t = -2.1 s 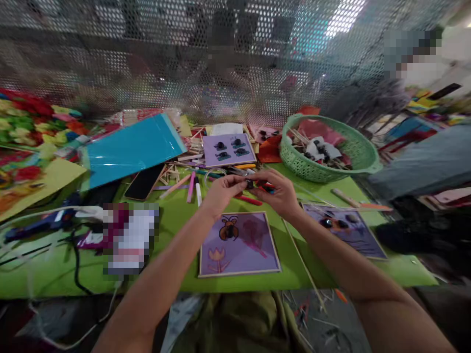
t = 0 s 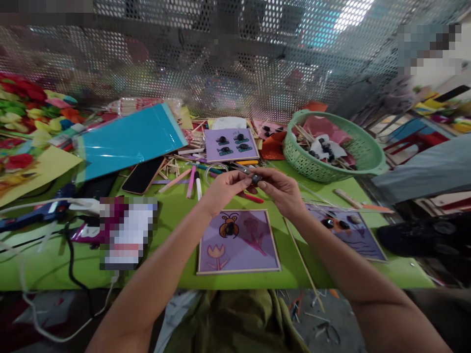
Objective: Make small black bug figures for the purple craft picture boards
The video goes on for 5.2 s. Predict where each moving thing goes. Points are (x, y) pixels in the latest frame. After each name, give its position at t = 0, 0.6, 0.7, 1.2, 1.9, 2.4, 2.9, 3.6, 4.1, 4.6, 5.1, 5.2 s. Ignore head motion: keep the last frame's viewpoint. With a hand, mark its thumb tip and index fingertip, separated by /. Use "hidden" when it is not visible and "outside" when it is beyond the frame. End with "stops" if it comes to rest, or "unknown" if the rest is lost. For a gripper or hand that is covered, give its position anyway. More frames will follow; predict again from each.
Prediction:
small black shell piece: (255, 179) (256, 180) (256, 180) (257, 180) (252, 185) (252, 184) (253, 182) (253, 182) (258, 182) (254, 187) (247, 189) (246, 192)
left hand: (259, 179)/(251, 187) (263, 184)/(256, 189) (264, 184)/(256, 190) (258, 182)/(257, 186) (258, 180)/(253, 181) (255, 183)/(254, 181) (253, 184)/(254, 181) (255, 182)/(256, 180) (257, 181)/(253, 179) (255, 187)/(251, 176) (248, 179)/(248, 179) (243, 175)/(243, 178)
right hand: (258, 185)/(250, 173) (258, 184)/(249, 179) (259, 183)/(249, 178) (260, 180)/(250, 177) (253, 185)/(246, 174) (252, 185)/(246, 175) (252, 184)/(248, 174) (256, 185)/(249, 175) (252, 189)/(252, 182) (250, 191)/(249, 185) (245, 195)/(247, 189) (245, 196)/(245, 191)

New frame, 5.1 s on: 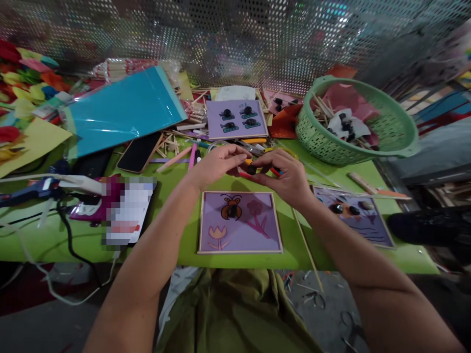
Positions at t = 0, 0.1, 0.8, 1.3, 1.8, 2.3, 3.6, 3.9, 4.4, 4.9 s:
small black shell piece: (251, 170) (250, 172) (238, 199) (237, 201) (236, 201) (234, 203) (231, 203) (240, 172) (254, 161) (255, 162)
left hand: (253, 158)/(252, 158) (248, 153)/(247, 156) (245, 154)/(244, 156) (245, 155)/(245, 158) (244, 157)/(245, 159) (245, 156)/(245, 159) (243, 154)/(243, 157) (246, 156)/(245, 158) (252, 166)/(252, 159) (259, 162)/(252, 158)
right hand: (249, 176)/(251, 169) (249, 177)/(249, 172) (241, 201)/(239, 197) (247, 202)/(235, 199) (241, 202)/(234, 200) (242, 203)/(232, 201) (237, 204)/(228, 201) (243, 180)/(239, 175) (259, 159)/(255, 167) (260, 160)/(255, 167)

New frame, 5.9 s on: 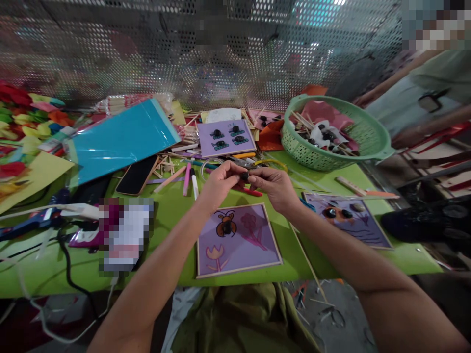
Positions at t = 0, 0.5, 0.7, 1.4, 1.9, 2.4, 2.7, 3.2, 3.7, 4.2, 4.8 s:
small black shell piece: (245, 176) (248, 176) (249, 176) (249, 176) (249, 181) (252, 179) (251, 180) (215, 153) (203, 154) (214, 161) (216, 163)
thin white tape roll: hidden (212, 172) (212, 172) (212, 172) (212, 172) (212, 172) (212, 172) (215, 172) (217, 172) (226, 169) (229, 172)
left hand: (242, 177)/(243, 174) (249, 174)/(245, 174) (250, 176)/(246, 175) (252, 178)/(248, 178) (253, 178)/(248, 180) (258, 183)/(251, 180) (254, 179)/(252, 182) (216, 156)/(218, 154) (201, 155)/(205, 147) (219, 165)/(219, 159) (225, 165)/(222, 162)
right hand: (248, 178)/(245, 179) (250, 174)/(249, 182) (251, 172)/(251, 182) (251, 175)/(258, 186) (252, 176)/(261, 192) (253, 175)/(266, 189) (253, 178)/(267, 191) (247, 177)/(241, 180) (223, 176)/(222, 179) (229, 166)/(232, 168) (230, 165)/(230, 165)

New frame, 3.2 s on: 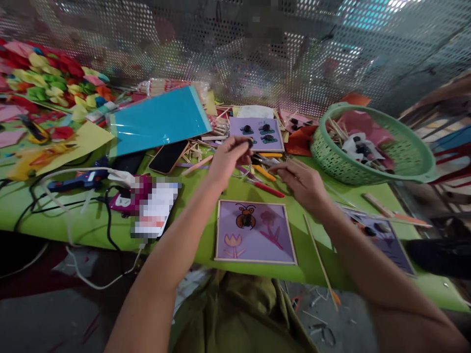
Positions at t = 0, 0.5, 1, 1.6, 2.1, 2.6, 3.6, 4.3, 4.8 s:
small black shell piece: (249, 143) (235, 143) (245, 151) (247, 154) (247, 152) (247, 155) (252, 158) stops
thin white tape roll: (243, 163) (244, 164) (256, 161) (260, 164) stops
left hand: (249, 146)/(252, 145) (234, 144)/(238, 136) (249, 156)/(250, 151) (256, 157)/(253, 153) (246, 154)/(249, 147) (252, 156)/(255, 148) (256, 153)/(254, 151) (254, 151)/(255, 150) (258, 157)/(257, 155)
right hand: (277, 172)/(269, 175) (248, 169)/(246, 171) (259, 159)/(261, 161) (260, 158)/(259, 158) (260, 155)/(263, 157) (257, 155)/(260, 158) (257, 158)/(259, 160) (255, 155)/(258, 157) (256, 159)/(259, 161)

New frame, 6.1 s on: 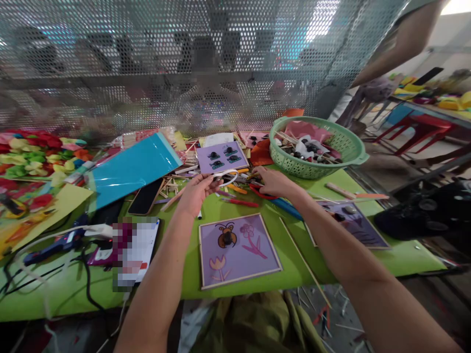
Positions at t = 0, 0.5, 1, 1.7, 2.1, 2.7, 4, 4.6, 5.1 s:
small black shell piece: (215, 182) (207, 179) (202, 177) (207, 180) (208, 180) (208, 180) (205, 179) (228, 186) (226, 183)
thin white tape roll: (228, 177) (218, 172) (212, 170) (217, 173) (218, 173) (217, 173) (212, 169) (239, 184) (243, 184)
red-handled scissors: (260, 187) (258, 182) (245, 188) (239, 190) (237, 189) (239, 188) (262, 183) hidden hidden
left hand: (214, 177)/(213, 178) (206, 173)/(204, 175) (198, 171)/(197, 174) (204, 173)/(203, 177) (206, 172)/(205, 176) (206, 170)/(204, 177) (204, 169)/(201, 175) (229, 180)/(226, 183) (229, 181)/(228, 181)
right hand: (261, 190)/(252, 176) (268, 184)/(259, 171) (247, 195)/(242, 179) (241, 195)/(236, 179) (243, 192)/(234, 179) (247, 193)/(235, 180) (268, 187)/(257, 177) (244, 181)/(240, 179) (250, 189)/(246, 189)

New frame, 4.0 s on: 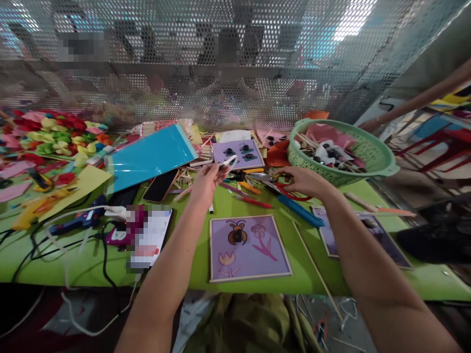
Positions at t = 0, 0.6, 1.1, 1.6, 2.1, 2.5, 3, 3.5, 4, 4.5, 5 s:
small black shell piece: (221, 173) (244, 182) (243, 179) (253, 185) (255, 184) (253, 182) stops
thin white tape roll: (230, 163) (256, 181) (257, 182) hidden hidden hidden hidden hidden hidden hidden hidden
red-handled scissors: (277, 183) hidden hidden (296, 190) stops
left hand: (221, 162)/(218, 168) (246, 175)/(242, 179) (247, 176)/(244, 177) (260, 185)/(253, 183) (262, 184)/(254, 182) (258, 181)/(248, 179) (258, 183)/(247, 182) (258, 181)/(250, 179) (258, 182)/(248, 180) (258, 182)/(247, 182) (258, 183)/(249, 185)
right hand: (282, 188)/(272, 177) (260, 178)/(256, 176) (264, 188)/(259, 187) (254, 184)/(261, 192) (256, 182)/(266, 191) (252, 184)/(254, 179) (251, 185)/(253, 180) (254, 184)/(255, 181) (251, 185)/(249, 177) (257, 184)/(248, 180) (256, 184)/(247, 182)

